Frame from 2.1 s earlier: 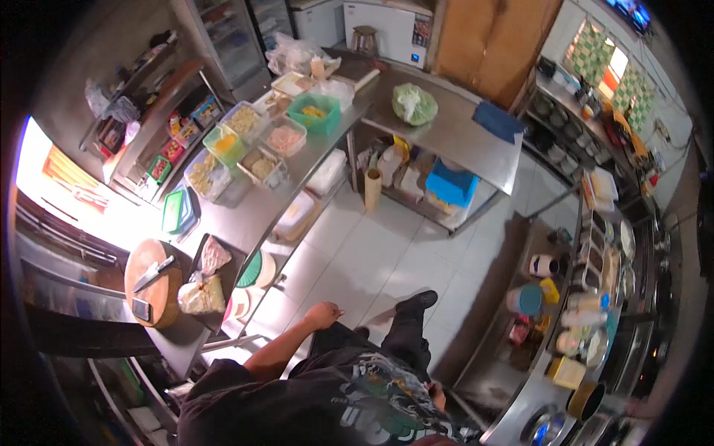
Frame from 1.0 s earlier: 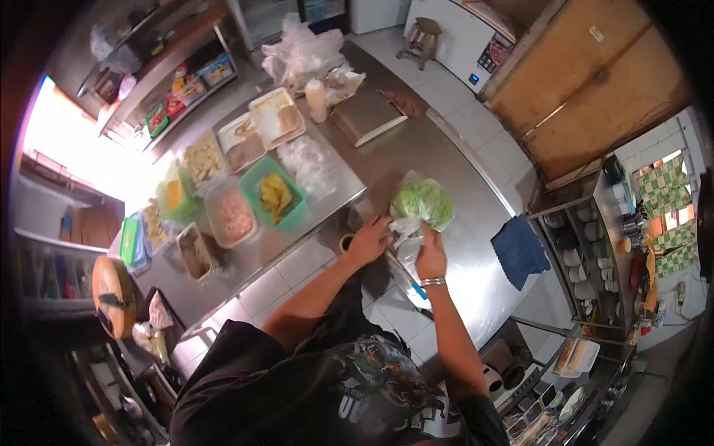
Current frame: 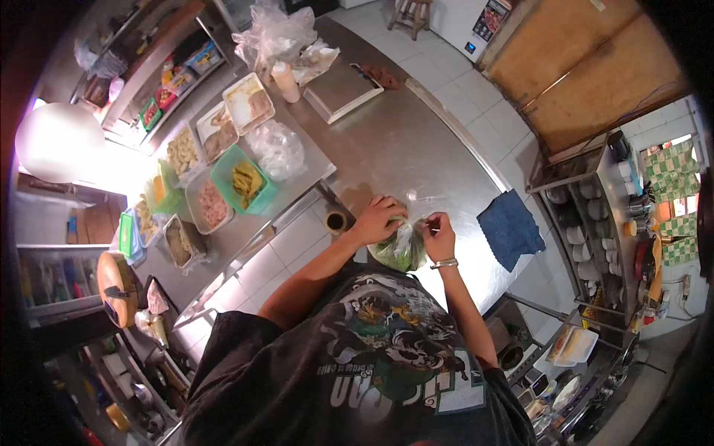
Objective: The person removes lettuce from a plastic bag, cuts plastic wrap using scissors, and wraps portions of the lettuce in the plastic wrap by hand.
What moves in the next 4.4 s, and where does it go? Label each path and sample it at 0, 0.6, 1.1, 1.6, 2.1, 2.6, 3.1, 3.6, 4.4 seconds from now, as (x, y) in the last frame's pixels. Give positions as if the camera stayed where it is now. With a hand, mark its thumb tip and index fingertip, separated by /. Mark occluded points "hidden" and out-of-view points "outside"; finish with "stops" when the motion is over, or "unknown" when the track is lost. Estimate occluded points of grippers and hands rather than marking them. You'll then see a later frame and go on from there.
clear plastic bag: (399, 240) (399, 236) (409, 244) (410, 247) (408, 244) (430, 247) (479, 236) (473, 221) (432, 253)
bunch of green lettuce: (397, 249) (397, 239) (405, 247) (408, 248) (399, 240) (420, 245) (468, 230) (463, 220) (428, 252)
blue cloth: (510, 227) (510, 227) (510, 227) (506, 222) (455, 213) (471, 333) (393, 390) outside hidden
left hand: (398, 225)/(404, 216) (374, 216)/(375, 204) (377, 230)/(383, 224) (386, 257)/(394, 249) (363, 253)/(378, 244) (425, 225)/(432, 221) (504, 217)/(499, 213) (455, 209)/(467, 209) (407, 252)/(417, 245)
right hand: (424, 222)/(428, 220) (434, 258)/(437, 250) (455, 261)/(454, 247) (489, 234)/(498, 231) (456, 234)/(455, 214) (461, 346)/(468, 346) (390, 398)/(388, 398) outside (469, 253)/(486, 238)

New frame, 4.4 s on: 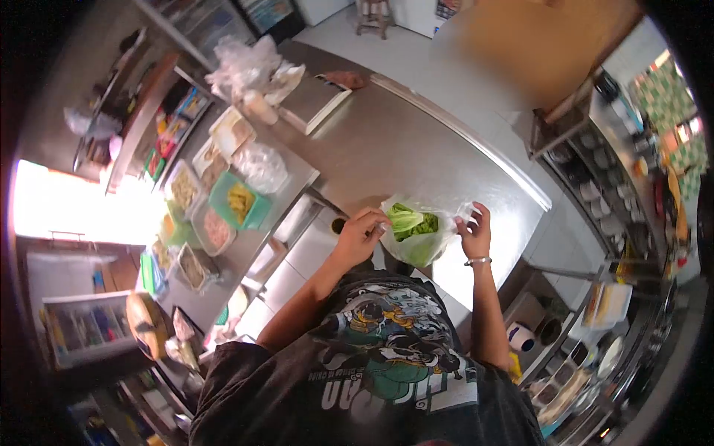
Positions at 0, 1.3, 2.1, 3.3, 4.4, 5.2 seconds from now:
clear plastic bag: (421, 231) (366, 151) (349, 120) (382, 159) (312, 344) outside
bunch of green lettuce: (415, 231) (385, 154) (375, 138) (359, 141) (359, 141) hidden
left hand: (381, 230)/(388, 221) (349, 194)/(343, 186) (315, 87)/(307, 73) (351, 190)/(375, 203) (310, 357)/(267, 328) outside
right hand: (456, 222)/(472, 204) (400, 170)/(409, 160) (397, 65)/(410, 70) (407, 192)/(404, 184) (332, 334)/(332, 326) outside

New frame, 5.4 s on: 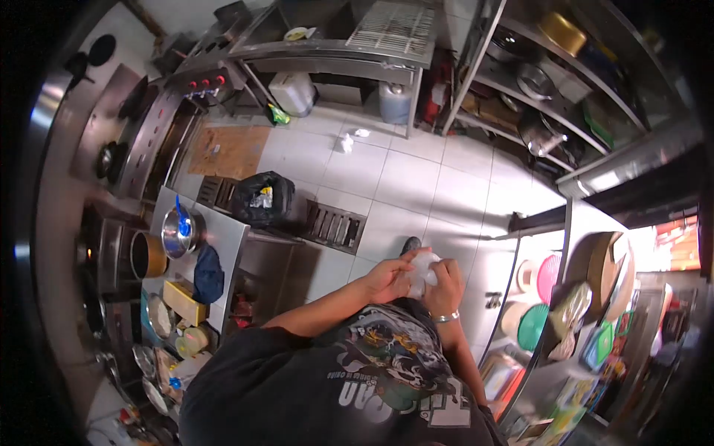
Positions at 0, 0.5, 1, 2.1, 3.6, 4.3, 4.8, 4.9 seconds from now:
clear plastic bag: (422, 273) (357, 164) (330, 127) (348, 146) hidden hidden hidden hidden
left hand: (416, 272)/(431, 253) (359, 174)/(361, 160) (333, 124)/(339, 124) (345, 145)/(344, 144) (364, 63)/(364, 62) stops
right hand: (425, 279)/(428, 262) (361, 169)/(348, 139) (325, 122)/(317, 119) (353, 147)/(352, 145) (369, 72)/(371, 70) (367, 70)/(370, 68) (370, 74)/(374, 73) (373, 76)/(377, 75)

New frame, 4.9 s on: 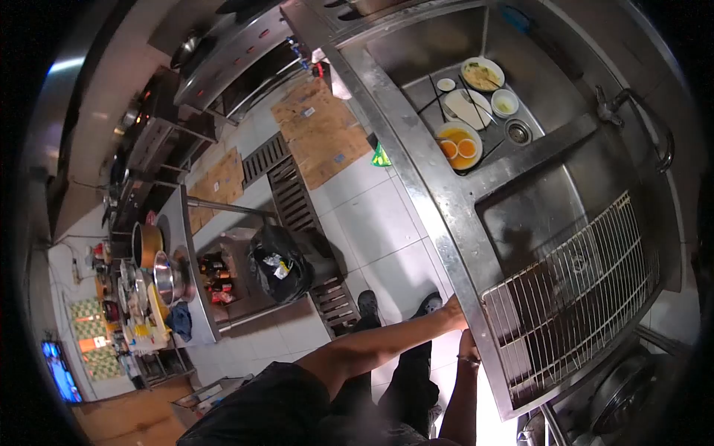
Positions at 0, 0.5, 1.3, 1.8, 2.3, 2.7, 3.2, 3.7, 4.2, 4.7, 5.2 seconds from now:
roll of plastic wrap: hidden hidden (281, 440) (281, 440) (281, 440) (281, 440) (282, 439) (287, 443) outside outside (221, 435)
left hand: (483, 316)/(484, 307) (473, 318)/(479, 302) outside outside outside outside outside outside outside outside outside
right hand: (475, 326)/(479, 331) (466, 326)/(480, 329) (344, 392)/(348, 372) (268, 435)/(270, 427) (215, 435)/(216, 432) (208, 445)/(206, 445) outside outside outside outside (175, 429)/(176, 425)

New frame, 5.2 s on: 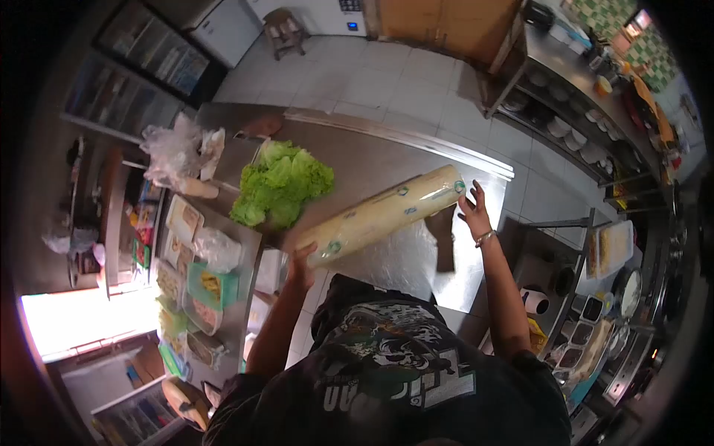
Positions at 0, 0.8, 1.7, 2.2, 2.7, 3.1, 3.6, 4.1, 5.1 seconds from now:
roll of plastic wrap: (379, 217) (425, 178) (418, 170) (425, 177) (423, 177) (422, 177) (422, 181) (414, 177) (421, 188)
left hand: (309, 246)/(313, 238) (373, 144)/(365, 126) (383, 149)/(386, 140) (383, 145)/(382, 138) (381, 131)/(378, 127) (379, 132)/(378, 128) (379, 130)/(375, 130) (370, 131)/(365, 133) (338, 195)/(334, 190)
right hand: (464, 194)/(468, 187) (470, 202)/(484, 185) (474, 199)/(484, 182) (408, 169)/(412, 164) (431, 173)/(436, 168) (439, 173)/(442, 170) (461, 172)/(462, 170) (475, 180)/(476, 181) (494, 234)/(494, 229)

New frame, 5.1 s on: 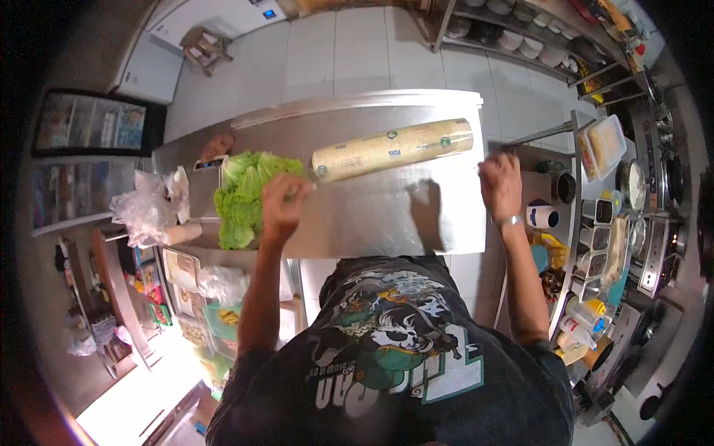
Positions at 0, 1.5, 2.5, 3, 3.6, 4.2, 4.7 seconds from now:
roll of plastic wrap: (392, 149) (400, 195) (390, 161) (388, 121) (381, 122) (373, 126) (379, 134)
left hand: (309, 190)/(303, 187) (328, 194)/(335, 198) (325, 158)/(321, 152) (331, 134)/(314, 122) (373, 200)/(359, 174) (257, 184)/(246, 180) (278, 155)/(252, 153)
right hand: (484, 171)/(482, 166) (469, 166)/(465, 172) (463, 148)/(459, 154) (457, 137)/(463, 126) (438, 137)/(459, 110) (432, 142)/(443, 111) (425, 187)/(442, 151)

